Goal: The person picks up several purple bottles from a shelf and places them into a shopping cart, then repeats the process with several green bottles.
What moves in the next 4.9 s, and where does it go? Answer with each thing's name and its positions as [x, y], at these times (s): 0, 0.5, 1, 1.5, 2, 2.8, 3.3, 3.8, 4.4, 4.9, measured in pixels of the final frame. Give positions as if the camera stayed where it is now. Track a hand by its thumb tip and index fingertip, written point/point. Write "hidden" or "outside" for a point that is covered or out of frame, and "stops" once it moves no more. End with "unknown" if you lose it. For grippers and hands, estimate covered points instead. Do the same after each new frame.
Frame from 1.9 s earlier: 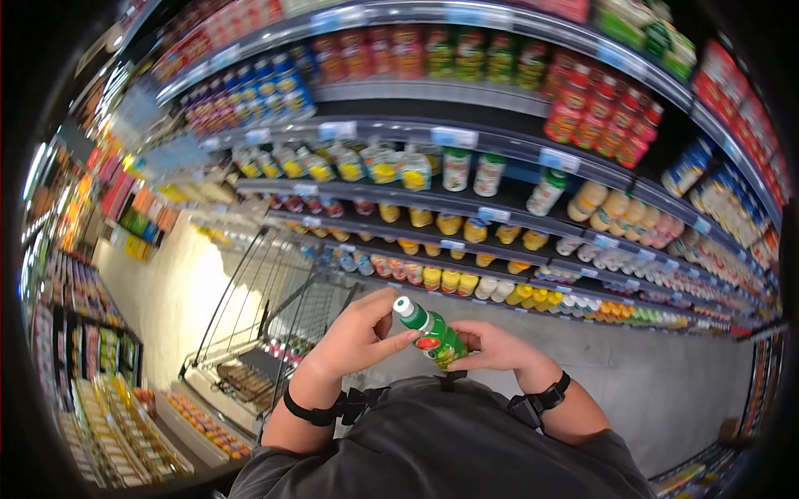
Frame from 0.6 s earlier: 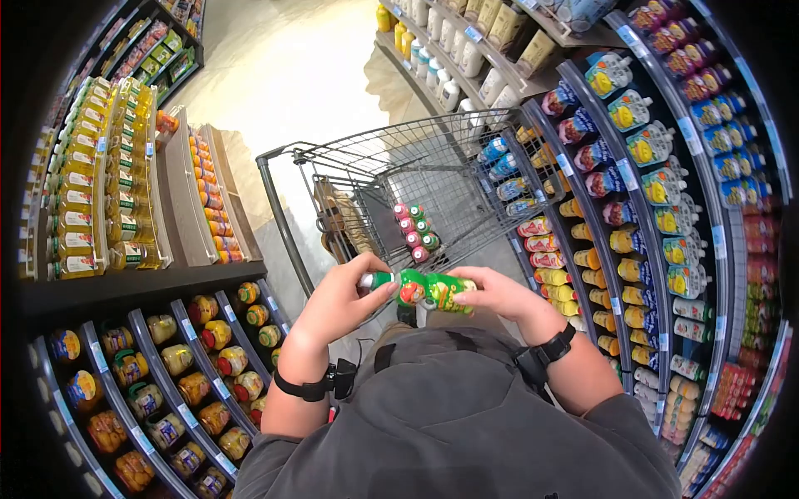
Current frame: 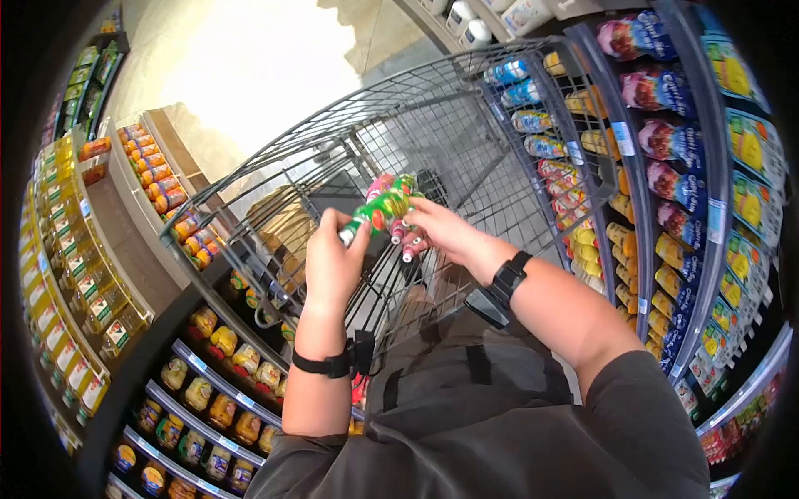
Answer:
green drink bottle with white cap: [380, 210] [386, 175] [387, 171] [380, 174] stops
green drink bottle with white cap: [422, 231] [422, 231] [422, 231] [421, 223] [423, 222] [398, 338] outside outside [674, 471] [697, 473]
left hand: [366, 225]/[348, 226] [388, 180]/[371, 183] [388, 180]/[374, 179] [412, 239]/[403, 245] [429, 233]/[418, 243] [369, 322]/[369, 335] outside outside [656, 469]/[673, 456] [684, 463]/[698, 458]
right hand: [405, 217]/[396, 210] [398, 186]/[392, 177] [425, 182]/[419, 179] [430, 208]/[429, 208] [421, 223]/[415, 220] [445, 348]/[419, 313] outside/[425, 487] outside/[585, 486] [653, 466]/[667, 450] [681, 468]/[696, 463]

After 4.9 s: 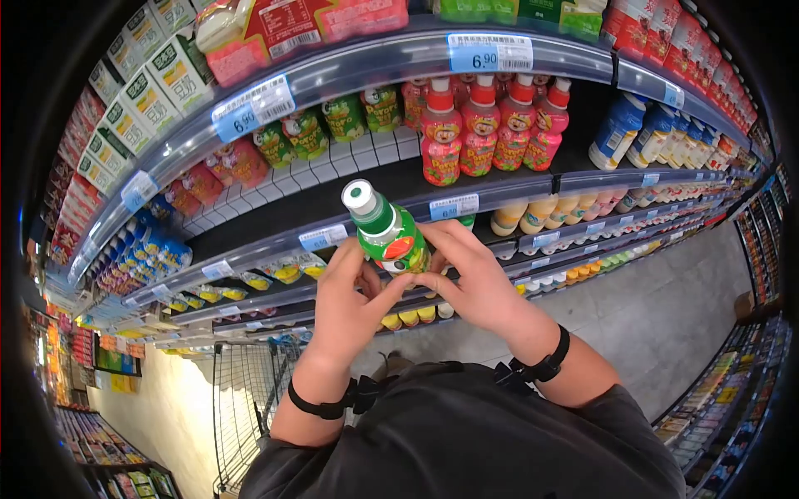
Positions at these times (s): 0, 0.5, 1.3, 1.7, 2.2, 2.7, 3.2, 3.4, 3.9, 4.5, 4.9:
green drink bottle with white cap: [390, 235] [377, 151] [389, 158] [387, 157] [387, 157] [387, 157] [387, 157] [387, 157] [387, 157] hidden hidden
left hand: [406, 280]/[385, 246] [389, 195]/[368, 161] [392, 203]/[371, 160] [360, 229]/[346, 195] [318, 327]/[304, 307] [227, 460]/[214, 452] outside outside outside [270, 448]/[270, 450] [267, 438]/[266, 441]
right hand: [420, 282]/[413, 229] [399, 192]/[402, 149] [438, 214]/[432, 178] [509, 259]/[501, 239] [481, 323]/[473, 311] [382, 384]/[373, 373] [282, 498]/[274, 490] outside [245, 480]/[240, 476] [270, 435]/[271, 431] [276, 433]/[273, 431]

